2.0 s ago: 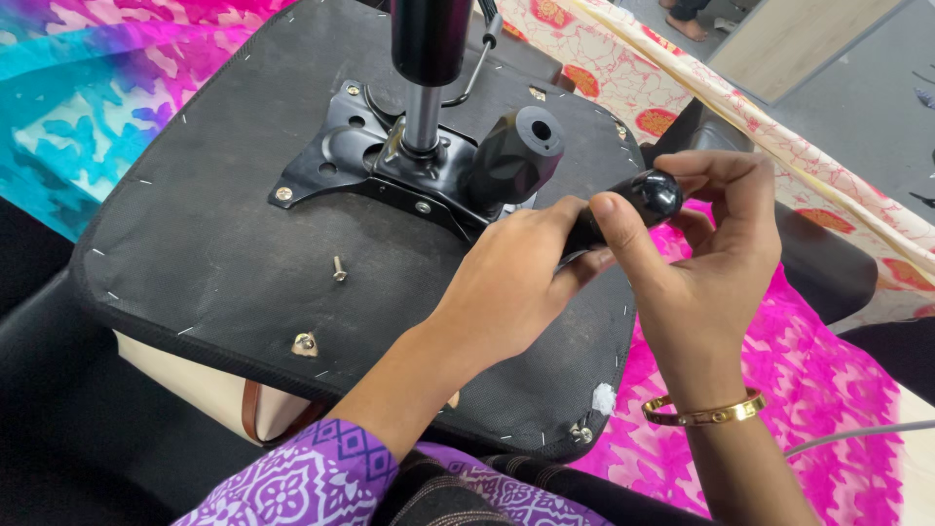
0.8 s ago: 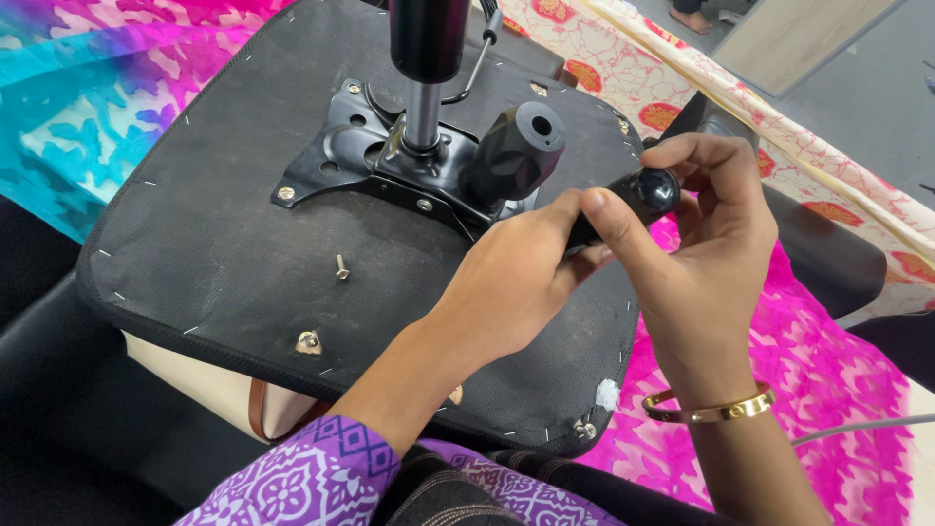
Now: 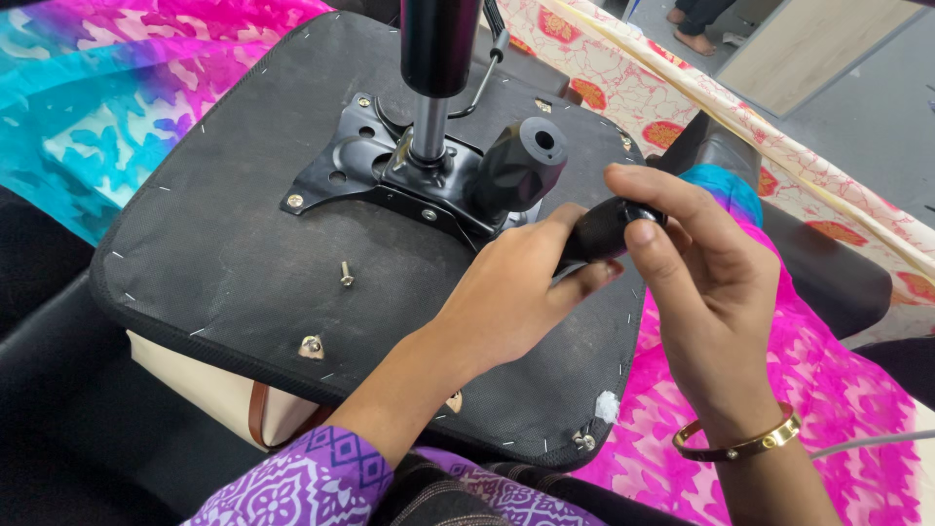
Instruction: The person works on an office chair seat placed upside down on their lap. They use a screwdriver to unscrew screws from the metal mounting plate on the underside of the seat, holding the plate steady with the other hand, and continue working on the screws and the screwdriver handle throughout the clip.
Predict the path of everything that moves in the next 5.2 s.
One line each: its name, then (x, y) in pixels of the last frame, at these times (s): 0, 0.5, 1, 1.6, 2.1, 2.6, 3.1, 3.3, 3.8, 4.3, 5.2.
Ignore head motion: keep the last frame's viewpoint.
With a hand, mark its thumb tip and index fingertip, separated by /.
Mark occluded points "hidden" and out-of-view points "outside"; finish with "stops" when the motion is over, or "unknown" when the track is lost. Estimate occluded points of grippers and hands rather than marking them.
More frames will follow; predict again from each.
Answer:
black-handled screwdriver: (593, 237) (594, 237) (592, 253) (576, 252) (557, 238) (576, 244) (577, 243) (580, 239) (589, 242) (591, 240) (581, 232)
left hand: (615, 269)/(590, 236) (611, 269)/(592, 230) (608, 285)/(593, 250) (591, 284)/(570, 252) (581, 261)/(565, 224) (577, 273)/(572, 252) (592, 267)/(571, 249) (594, 263)/(576, 254) (603, 273)/(582, 250) (616, 270)/(594, 234) (613, 259)/(581, 229)
right hand: (637, 238)/(632, 192) (626, 247)/(640, 189) (602, 234)/(640, 200) (637, 273)/(648, 207) (585, 248)/(571, 182) (573, 221)/(614, 196) (578, 217)/(639, 183) (593, 224)/(642, 166) (597, 217)/(640, 187) (597, 223)/(642, 192) (616, 236)/(622, 178)

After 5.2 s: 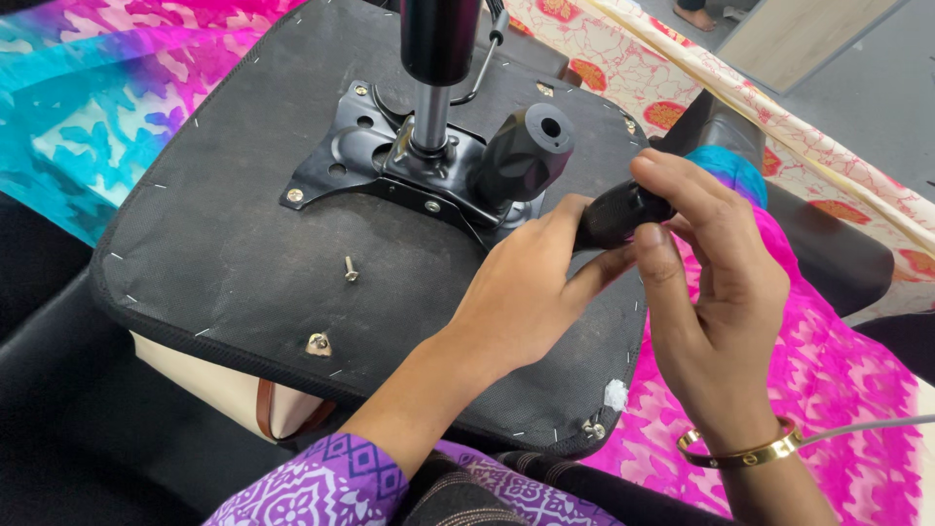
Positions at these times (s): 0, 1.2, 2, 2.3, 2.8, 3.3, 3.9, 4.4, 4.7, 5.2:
black-handled screwdriver: (600, 225) (591, 219) (596, 230) (596, 235) (592, 238) (596, 237) (607, 236) (605, 244) (599, 235) (593, 227)
left hand: (632, 253)/(598, 221) (614, 250)/(579, 227) (604, 257)/(583, 241) (604, 261)/(580, 248) (606, 261)/(584, 245) (605, 258)/(588, 238) (604, 263)/(592, 240) (611, 273)/(586, 247) (610, 263)/(586, 245) (610, 254)/(583, 242)
right hand: (640, 229)/(648, 168) (628, 214)/(664, 146) (640, 232)/(646, 177) (598, 211)/(647, 190) (606, 213)/(630, 182) (653, 232)/(647, 175) (657, 239)/(659, 171) (619, 221)/(645, 182) (673, 232)/(708, 158) (600, 195)/(638, 170)

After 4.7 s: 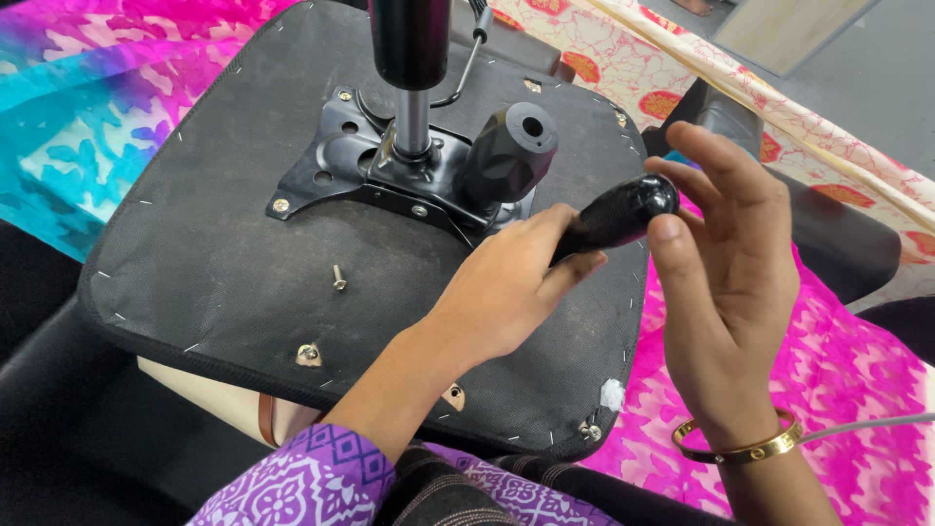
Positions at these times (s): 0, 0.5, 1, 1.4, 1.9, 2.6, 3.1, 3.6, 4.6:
black-handled screwdriver: (592, 229) (586, 222) (582, 220) (581, 215) (577, 204) (588, 213) (586, 207) (576, 204) (578, 194)
left hand: (605, 258)/(581, 240) (604, 249)/(578, 237) (605, 247)/(576, 230) (599, 244)/(573, 229) (586, 236)/(572, 227) (602, 246)/(580, 223) (602, 239)/(579, 225) (602, 228)/(578, 219) (586, 226)/(559, 222)
right hand: (665, 226)/(699, 148) (591, 189)/(630, 163) (589, 193)/(659, 164) (621, 210)/(632, 154) (605, 186)/(620, 133) (633, 205)/(627, 141) (618, 170)/(623, 120) (581, 179)/(613, 139) (583, 162)/(638, 135)

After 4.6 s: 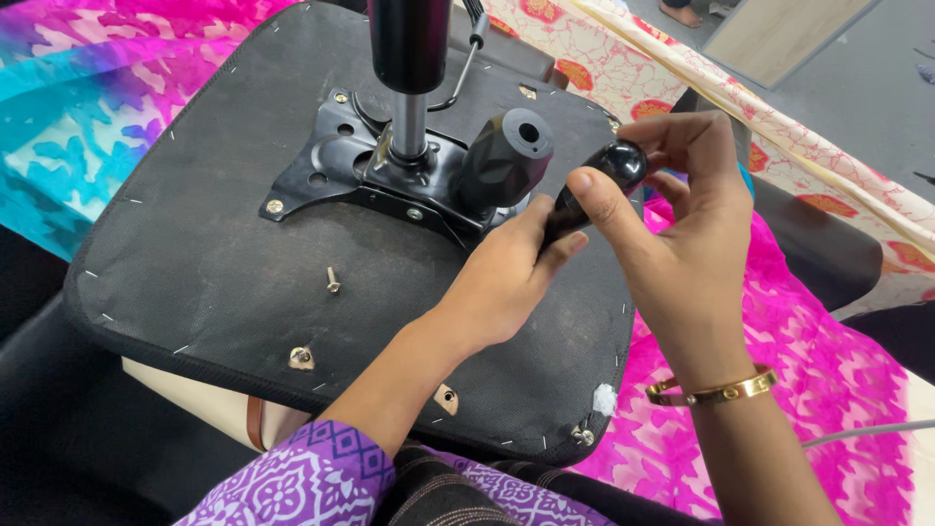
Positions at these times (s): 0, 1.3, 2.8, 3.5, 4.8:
black-handled screwdriver: (573, 206) (601, 220) (589, 216) (587, 203) (589, 214)
left hand: (581, 237)/(554, 232) (598, 264)/(576, 265) (617, 218)/(599, 226) (593, 236)/(590, 229) (519, 284)/(512, 277)
right hand: (578, 176)/(633, 148) (579, 176)/(617, 176) (564, 170)/(602, 186) (564, 167)/(610, 153) (586, 172)/(639, 142)

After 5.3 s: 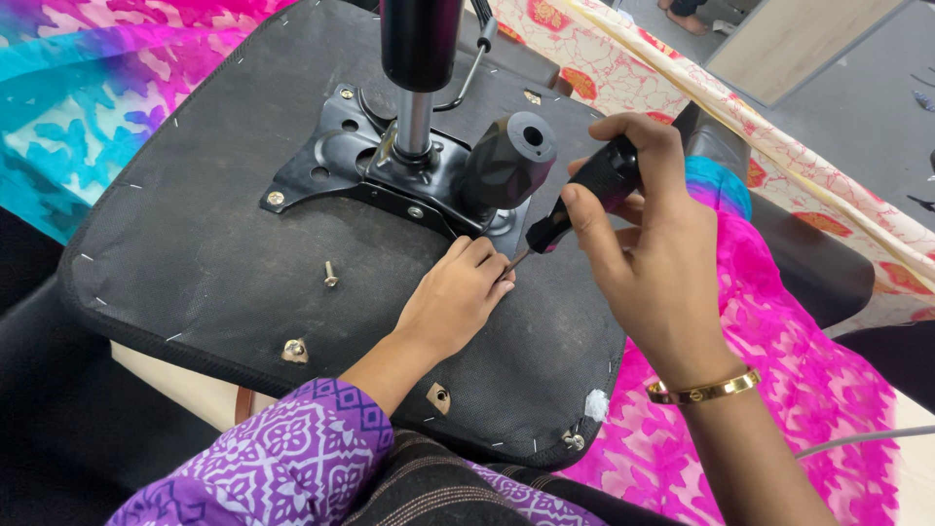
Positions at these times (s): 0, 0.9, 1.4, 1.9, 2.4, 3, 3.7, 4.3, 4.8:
black-handled screwdriver: (571, 209) (560, 218) (566, 214) (560, 231) (563, 229) (553, 223) (559, 231) (558, 232) (568, 240)
right hand: (571, 190)/(602, 133) (544, 204)/(580, 140) (543, 178)/(601, 144) (572, 231)/(598, 132) (541, 204)/(597, 163) (573, 218)/(592, 140) (572, 204)/(605, 139) (556, 203)/(602, 149) (569, 231)/(618, 154)

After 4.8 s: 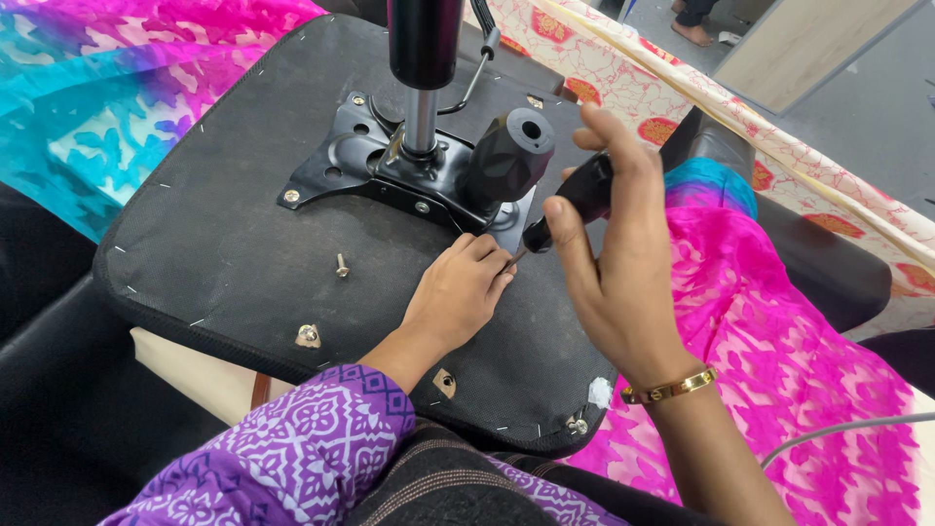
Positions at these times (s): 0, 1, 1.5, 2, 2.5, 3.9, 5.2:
black-handled screwdriver: (560, 213) (580, 212) (552, 196) (566, 206) (555, 206) (654, 266) (628, 317)
left hand: (512, 274)/(506, 271) (514, 272)/(506, 267) (511, 268)/(501, 266) (510, 271)/(502, 267) (512, 268)/(503, 265) (509, 358)/(513, 309) (404, 335)/(395, 302)
right hand: (560, 206)/(600, 130) (574, 166)/(630, 143) (556, 185)/(571, 113) (545, 178)/(588, 146) (567, 197)/(579, 106) (689, 257)/(726, 269) (649, 307)/(731, 306)

